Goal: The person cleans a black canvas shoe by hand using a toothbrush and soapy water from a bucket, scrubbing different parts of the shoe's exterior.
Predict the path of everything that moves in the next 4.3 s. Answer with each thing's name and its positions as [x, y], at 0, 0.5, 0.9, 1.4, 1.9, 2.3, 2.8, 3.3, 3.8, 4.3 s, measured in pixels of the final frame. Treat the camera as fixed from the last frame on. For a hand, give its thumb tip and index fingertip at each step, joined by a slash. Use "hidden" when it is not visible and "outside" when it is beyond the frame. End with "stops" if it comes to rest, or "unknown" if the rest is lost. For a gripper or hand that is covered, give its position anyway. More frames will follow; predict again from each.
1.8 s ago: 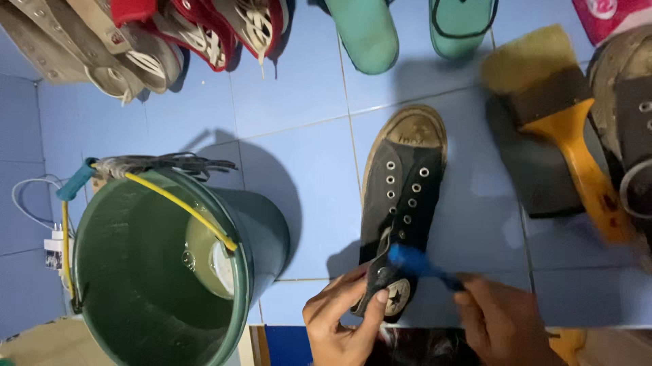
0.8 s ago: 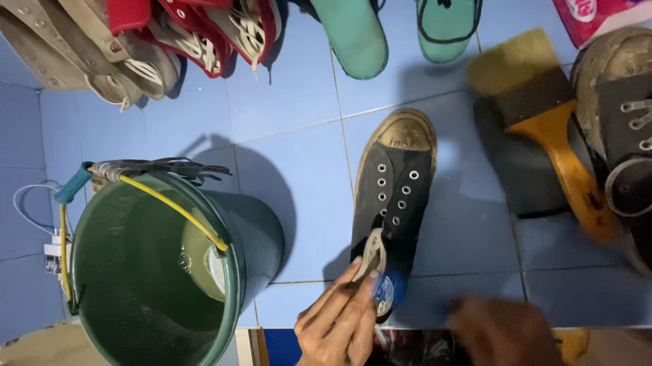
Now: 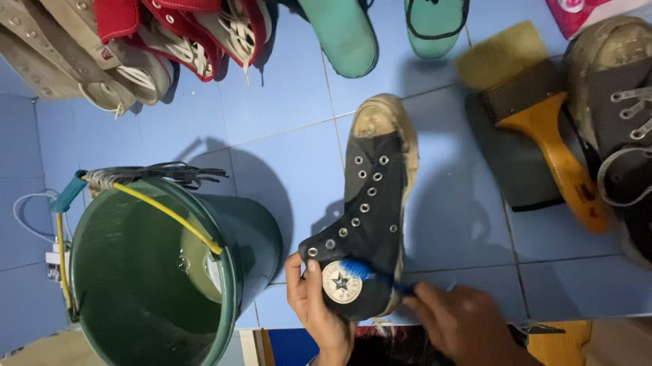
blue toothbrush: [387, 282] [392, 260] [385, 275] [395, 243] [375, 284] [389, 272] [414, 247] [398, 264] [401, 255] [393, 272]
left hand: [312, 262]/[317, 255] [304, 264]/[306, 254] [299, 265]/[304, 255] [326, 274]/[332, 271] [334, 260]/[329, 289] [335, 284]/[347, 273] [343, 275]/[361, 279] [314, 277]/[330, 261] [317, 277]/[335, 263] [327, 277]/[347, 273]
right hand: [413, 298]/[426, 299] [415, 283]/[434, 289] [422, 278]/[438, 283] [418, 275]/[427, 269] [396, 311]/[396, 304] [406, 316]/[412, 307] [422, 294]/[429, 291] [411, 298]/[423, 299] [422, 290]/[432, 296] [415, 305]/[420, 287]

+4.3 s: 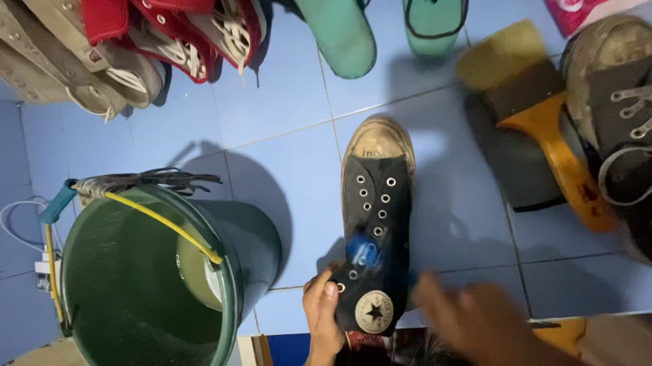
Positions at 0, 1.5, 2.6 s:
blue toothbrush: [397, 270] [391, 283] [400, 270]
left hand: [333, 279]/[352, 273] [325, 285]/[357, 270] [321, 291]/[351, 285]
right hand: [421, 304]/[425, 286] [414, 310]/[423, 287] [447, 292]/[438, 263]

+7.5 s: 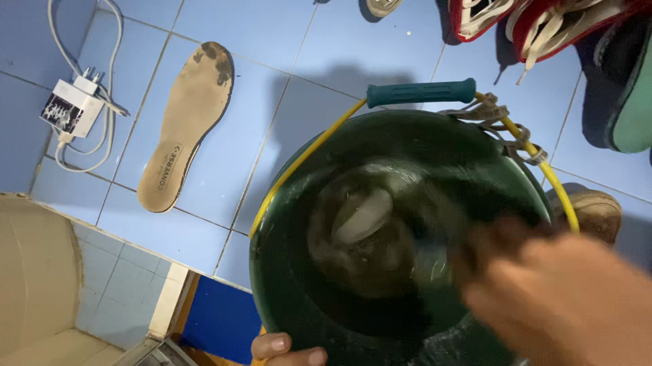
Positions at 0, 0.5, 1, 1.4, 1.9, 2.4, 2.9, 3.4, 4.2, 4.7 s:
black high-top canvas shoe without laces: [589, 216] [589, 216] [589, 216] [594, 306] [549, 296] [542, 288] [520, 281] [534, 289] [545, 290] [546, 292]
blue toothbrush: [453, 259] [437, 252] [475, 282] outside [588, 341] [564, 352] [587, 330] [575, 311] [554, 364] [550, 356]
green bucket with yellow handle: [399, 244] [401, 250] [389, 256] stops
left hand: [281, 354]/[303, 349] outside unknown
right hand: [473, 270]/[469, 269] outside/[472, 259] [546, 326]/[520, 287] outside outside/[586, 354] outside/[588, 365] [612, 354]/[608, 338] [592, 348]/[587, 330] outside/[584, 363] outside/[582, 365]

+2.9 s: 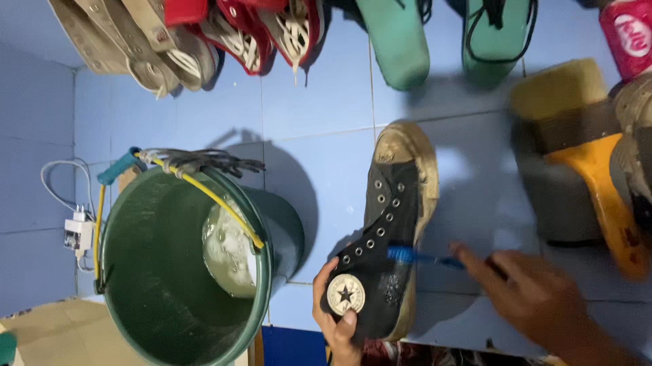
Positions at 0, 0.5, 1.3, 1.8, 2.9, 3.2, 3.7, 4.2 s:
black high-top canvas shoe without laces: [389, 236] [394, 239] [395, 237] [403, 238] [392, 224] [389, 223] stops
blue toothbrush: [440, 260] [446, 244] [424, 302] [435, 295] [417, 305] [433, 262] [438, 240] [446, 218]
left hand: [350, 304]/[334, 262] [349, 307]/[342, 270] [356, 302]/[349, 265] [361, 304]/[352, 270] [327, 271]/[336, 268] [325, 273]/[334, 272] [316, 270]/[324, 264] [318, 268]/[321, 265]
right hand: [477, 275]/[451, 262] [477, 275]/[454, 259] [477, 322]/[447, 292] [483, 314]/[461, 295] [459, 317]/[435, 288] [475, 284]/[445, 273] [476, 252]/[447, 238] [478, 225]/[463, 221]

